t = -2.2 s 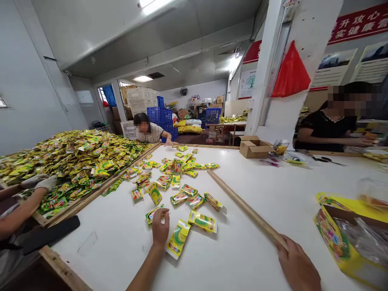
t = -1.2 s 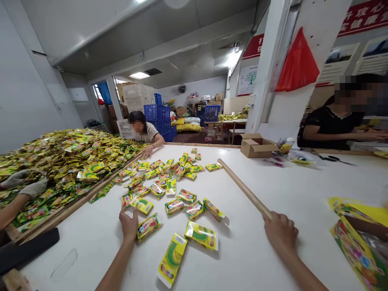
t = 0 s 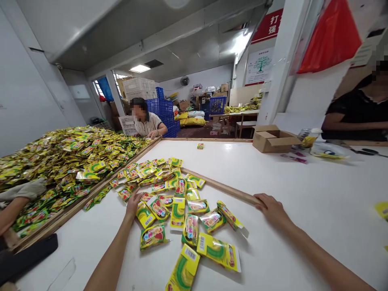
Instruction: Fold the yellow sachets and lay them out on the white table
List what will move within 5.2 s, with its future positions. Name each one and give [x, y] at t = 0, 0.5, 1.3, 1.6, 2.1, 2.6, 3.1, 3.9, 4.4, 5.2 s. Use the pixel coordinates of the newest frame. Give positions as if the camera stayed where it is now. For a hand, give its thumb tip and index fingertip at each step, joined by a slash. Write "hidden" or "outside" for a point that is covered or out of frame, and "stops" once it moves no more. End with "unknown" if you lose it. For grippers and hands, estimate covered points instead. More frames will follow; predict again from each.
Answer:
wooden stick: [219, 186] [251, 231] [308, 273] stops
yellow sachet box: [184, 270] [184, 270] [184, 270] [184, 270] [184, 270] [184, 270] [184, 270] [184, 270] outside outside
yellow sachet box: [153, 236] outside outside stops
yellow sachet box: hidden [170, 280] outside stops
yellow sachet box: [218, 251] outside outside stops
yellow sachet box: [145, 216] [155, 260] [163, 279] stops
yellow sachet box: hidden [245, 275] outside stops
left hand: [142, 192]/[141, 187] [171, 226]/[174, 219] outside unknown
right hand: [258, 203]/[252, 198] [331, 271]/[319, 257] outside unknown

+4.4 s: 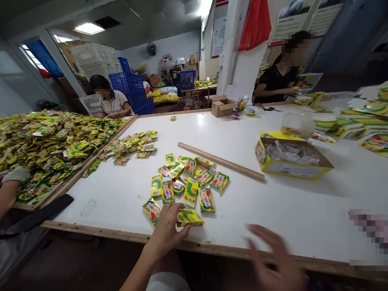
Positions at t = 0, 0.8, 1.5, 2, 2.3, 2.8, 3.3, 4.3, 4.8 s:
yellow sachet box: [190, 217] [193, 223] [193, 238] [190, 226] [189, 227] [206, 229] hidden hidden hidden
yellow sachet box: [152, 210] [152, 210] [152, 210] [152, 210] [152, 210] [152, 210] [168, 219] [193, 225] [192, 226]
left hand: [187, 224]/[187, 207] [193, 222]/[189, 203] [188, 244]/[191, 232] [190, 211]/[192, 205] [193, 211]/[194, 209] [180, 215]/[185, 208] [172, 206]/[173, 210] [190, 216]/[190, 210] [193, 214]/[192, 208]

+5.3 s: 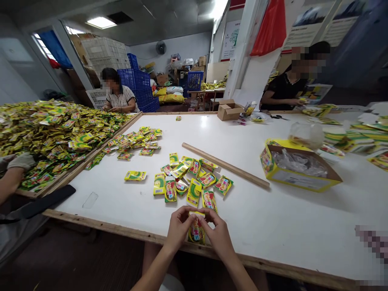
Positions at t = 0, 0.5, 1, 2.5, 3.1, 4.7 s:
left hand: [197, 214]/[197, 210] [194, 212]/[196, 209] [198, 219]/[196, 211] [196, 223]/[196, 220] [195, 222]/[195, 219] [177, 200]/[168, 188]
right hand: [199, 214]/[198, 212] [201, 212]/[198, 211] [199, 214]/[198, 213] [203, 227]/[200, 223] [202, 227]/[201, 222] unknown

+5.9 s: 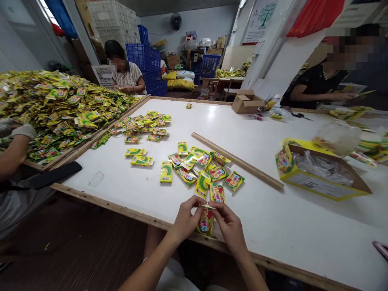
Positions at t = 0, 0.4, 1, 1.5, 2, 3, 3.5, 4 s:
yellow sachet box: [202, 184] [202, 184] [202, 184] [207, 202] [203, 217] [199, 219] stops
left hand: [205, 207]/[206, 204] [207, 205]/[208, 205] [202, 194]/[200, 187] [209, 196]/[208, 196] [203, 212]/[201, 198] [201, 206]/[202, 205] [200, 205]/[200, 205] [199, 209]/[198, 200]

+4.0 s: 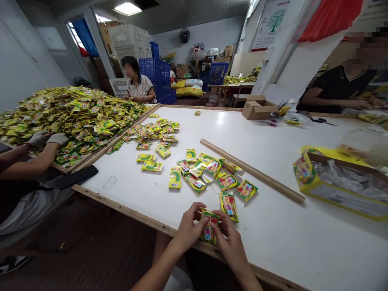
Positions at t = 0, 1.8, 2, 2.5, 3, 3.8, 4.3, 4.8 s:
yellow sachet box: [175, 179] [208, 227] [208, 228] [207, 226] [208, 227] [208, 226] hidden hidden
yellow sachet box: [195, 182] [195, 182] [195, 182] [195, 182] [195, 182] [195, 182] [195, 182] [198, 194]
left hand: [208, 218]/[207, 209] [210, 215]/[207, 211] [209, 216]/[206, 212] [207, 212]/[204, 209] [209, 213]/[210, 211] [208, 213]/[210, 213] [200, 190]/[197, 181] [192, 186]/[190, 186]
right hand: [212, 222]/[212, 213] [269, 246]/[270, 238] [215, 220]/[214, 212] [214, 214]/[214, 214] stops

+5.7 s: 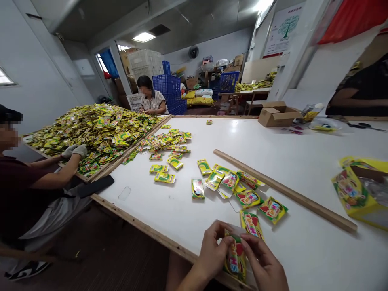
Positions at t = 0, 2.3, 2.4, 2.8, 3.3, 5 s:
yellow sachet box: [251, 224] [253, 229] [254, 227] [250, 250] [247, 263] hidden
yellow sachet box: [198, 188] [198, 188] [198, 188] [198, 188] [198, 188] [202, 202]
left hand: [233, 238]/[233, 231] [265, 243]/[249, 216] [264, 245]/[250, 218] [252, 269]/[241, 236] [245, 244]/[244, 231] [208, 212]/[196, 194]

